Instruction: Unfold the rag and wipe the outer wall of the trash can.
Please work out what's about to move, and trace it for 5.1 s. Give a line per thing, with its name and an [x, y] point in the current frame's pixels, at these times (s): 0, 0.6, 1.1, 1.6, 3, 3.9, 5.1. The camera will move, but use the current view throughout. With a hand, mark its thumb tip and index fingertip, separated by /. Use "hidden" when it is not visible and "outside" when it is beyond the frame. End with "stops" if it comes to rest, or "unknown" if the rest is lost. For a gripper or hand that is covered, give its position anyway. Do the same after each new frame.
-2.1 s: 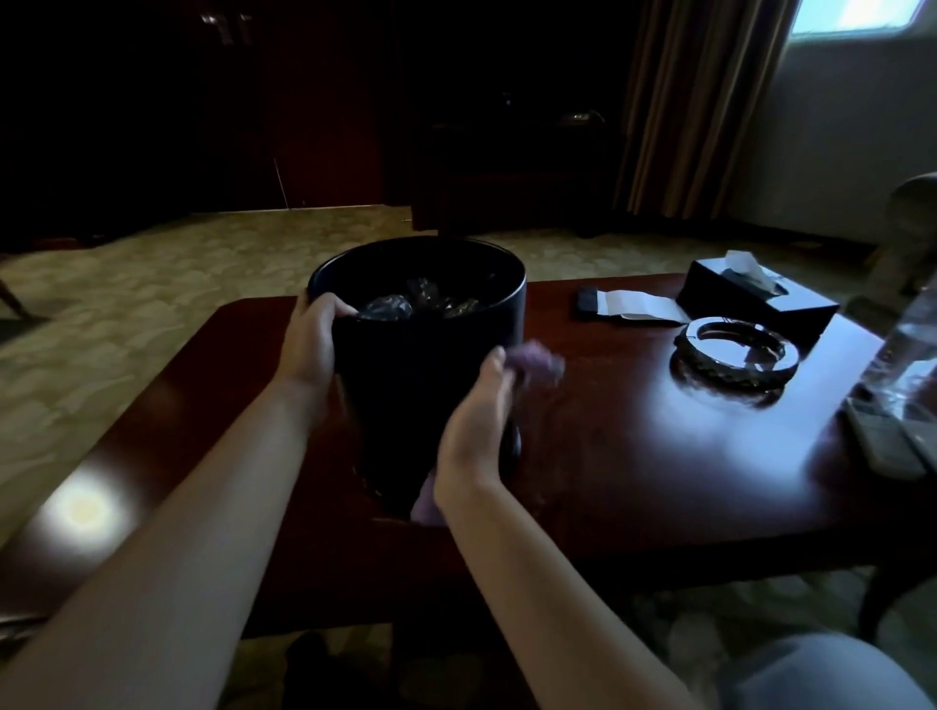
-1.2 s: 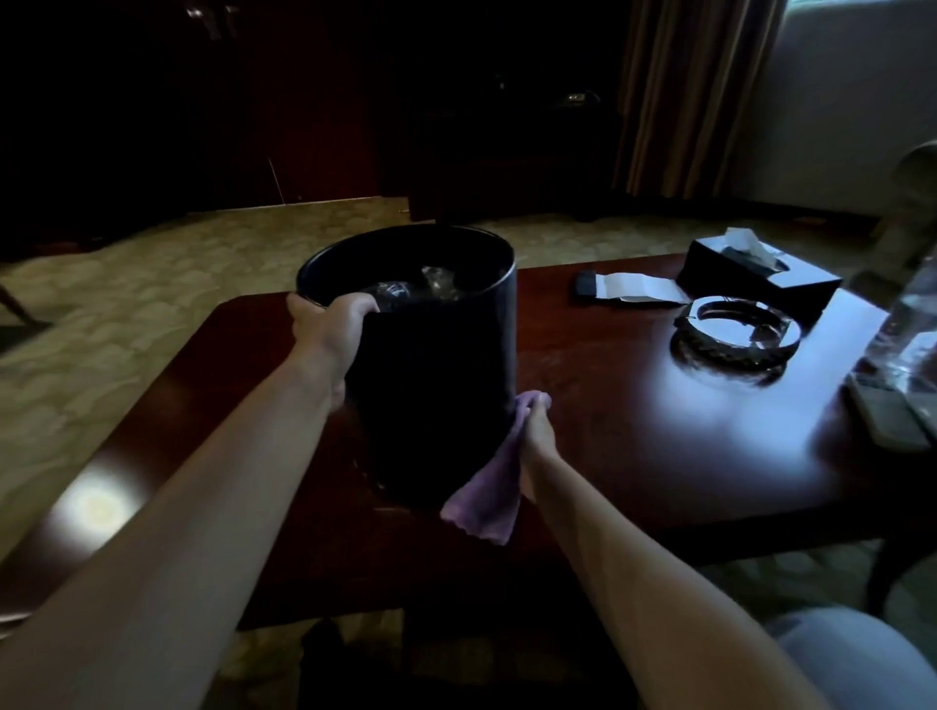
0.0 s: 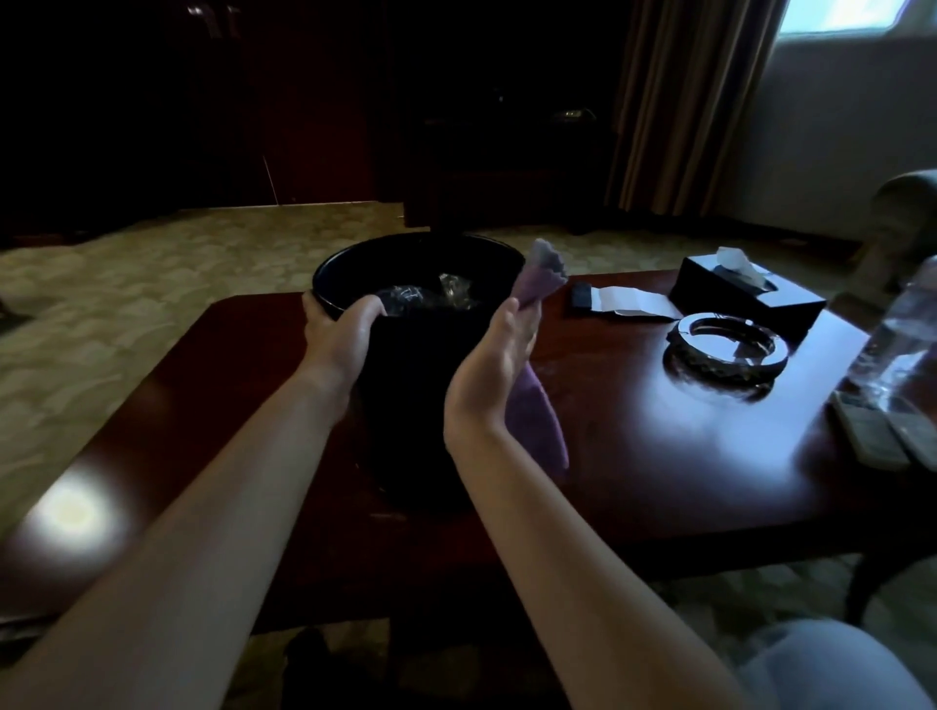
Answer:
black round trash can: [422, 366] [455, 369] [452, 372] [450, 366] [433, 369] [431, 368] [418, 372]
purple rag: [533, 373] [542, 500] [492, 534] [512, 510] [481, 506] [492, 424] [523, 356]
left hand: [380, 311]/[322, 284] [427, 311]/[331, 295] [419, 310]/[329, 292] [417, 310]/[333, 285] [355, 316]/[357, 294] [353, 319]/[344, 287] [366, 319]/[290, 293]
right hand: [507, 306]/[531, 292] [520, 448]/[513, 450] [509, 455]/[504, 457] [541, 427]/[515, 426] [522, 410]/[517, 424] [516, 363]/[539, 342] [538, 282]/[524, 266]

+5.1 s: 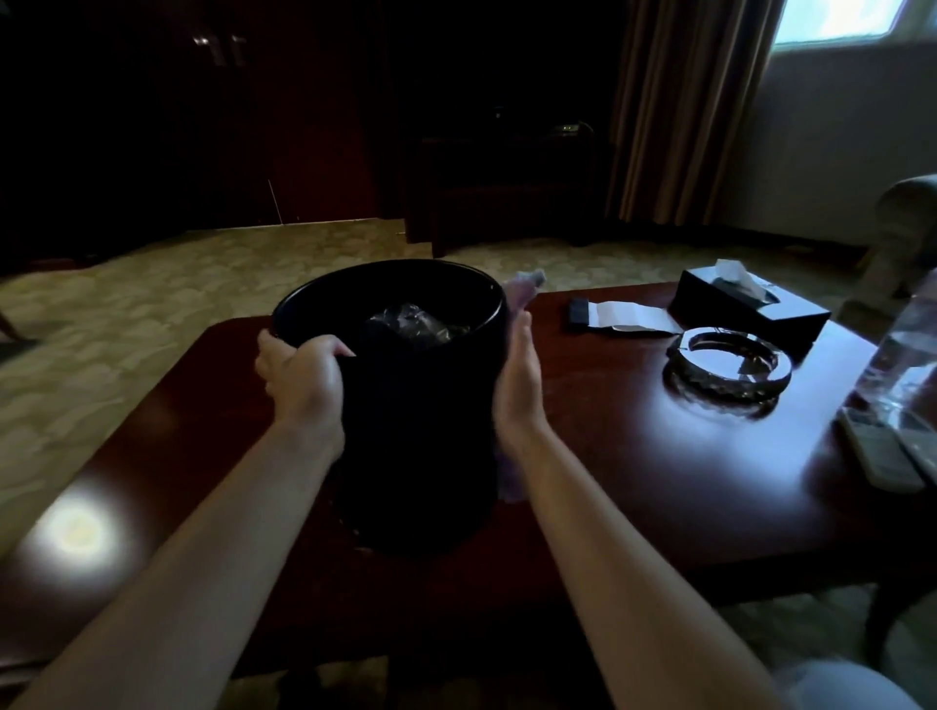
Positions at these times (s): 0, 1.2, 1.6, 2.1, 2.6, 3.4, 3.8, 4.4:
black round trash can: [401, 403] [398, 405] [406, 397] [396, 396] [380, 399] [376, 399] [380, 398] [411, 401]
purple rag: [509, 384] [477, 428] [488, 494] [475, 437] [460, 509] [459, 450] [478, 461] [536, 466]
left hand: [345, 351]/[270, 324] [378, 344]/[270, 341] [337, 347]/[299, 304] [378, 340]/[273, 340] [333, 341]/[263, 308] [375, 334]/[260, 343] [330, 346]/[254, 312] [334, 352]/[302, 298]
right hand: [521, 308]/[509, 291] [471, 397]/[507, 362] [503, 402]/[489, 401] [449, 419]/[492, 386] [489, 426]/[457, 442] [436, 408]/[474, 376] [486, 397]/[478, 395] [503, 410]/[508, 418]

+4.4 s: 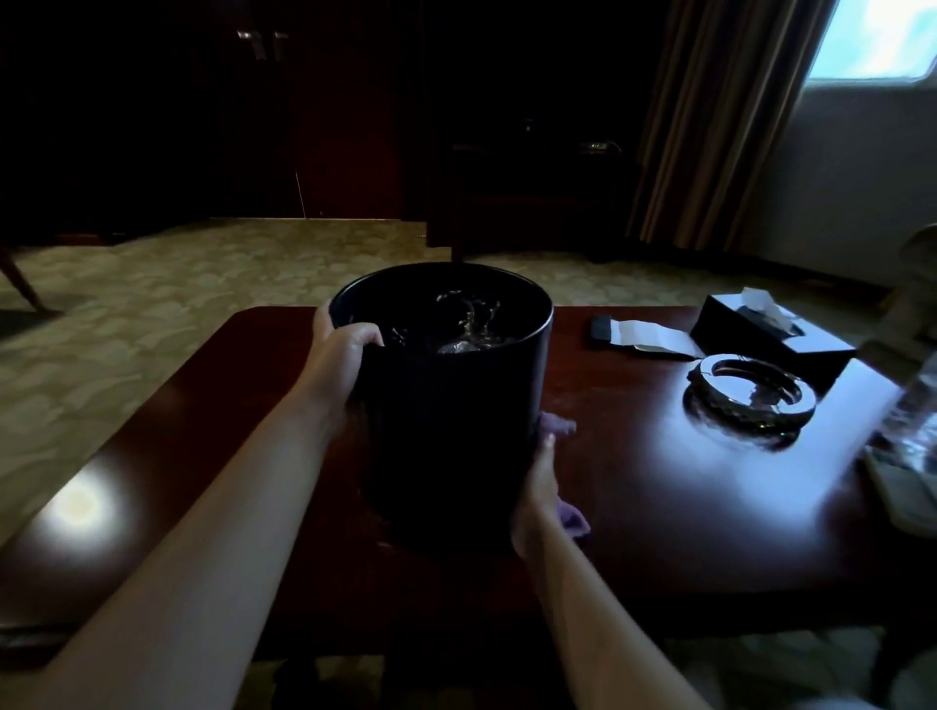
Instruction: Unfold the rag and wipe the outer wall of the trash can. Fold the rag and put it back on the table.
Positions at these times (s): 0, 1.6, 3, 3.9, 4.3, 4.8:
black round trash can: [444, 401] [390, 387] [354, 367] stops
purple rag: [558, 477] [444, 512] [394, 501] [471, 578] [465, 540] [466, 534]
left hand: [376, 347]/[347, 292] [338, 334]/[278, 287] [275, 386]/[234, 375] [455, 504]/[437, 513] [448, 508]/[423, 508] [432, 442]/[439, 441]
right hand: [530, 419]/[531, 426] [500, 430]/[489, 443] [410, 471]/[416, 417] [487, 504]/[500, 458] [499, 484]/[498, 459] [491, 497]/[495, 480]

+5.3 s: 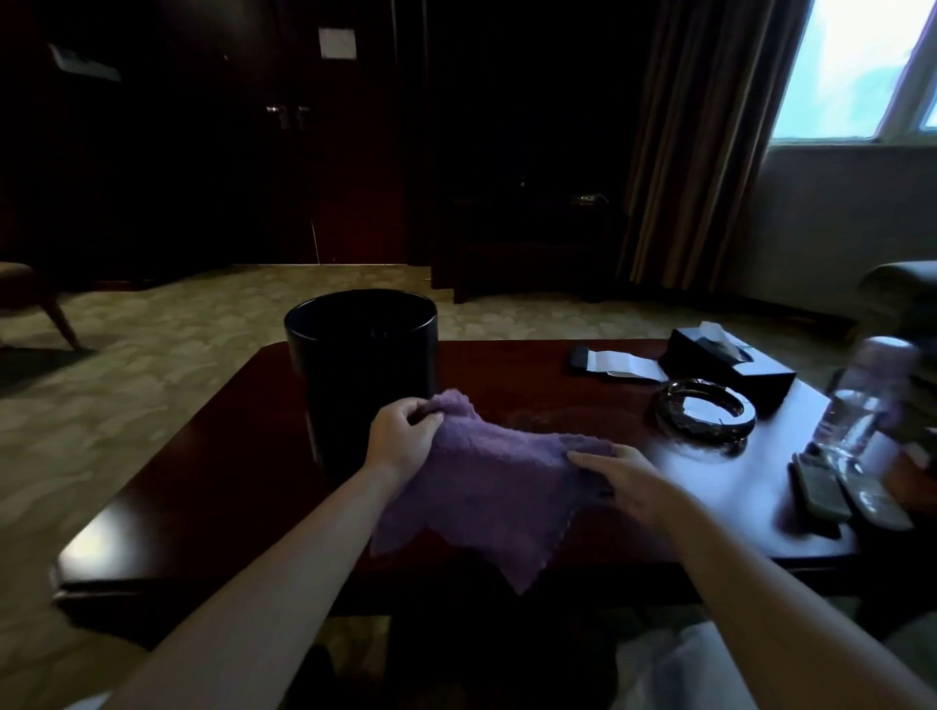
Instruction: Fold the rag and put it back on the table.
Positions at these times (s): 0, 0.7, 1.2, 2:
purple rag: [495, 486] [565, 477] [545, 461] [544, 453]
left hand: [439, 412]/[443, 413] [500, 419]/[503, 415] [482, 408]/[483, 405] [510, 421]/[507, 408]
right hand: [565, 461]/[562, 456] [610, 418]/[607, 427] [586, 406]/[579, 407] [556, 417]/[570, 403]

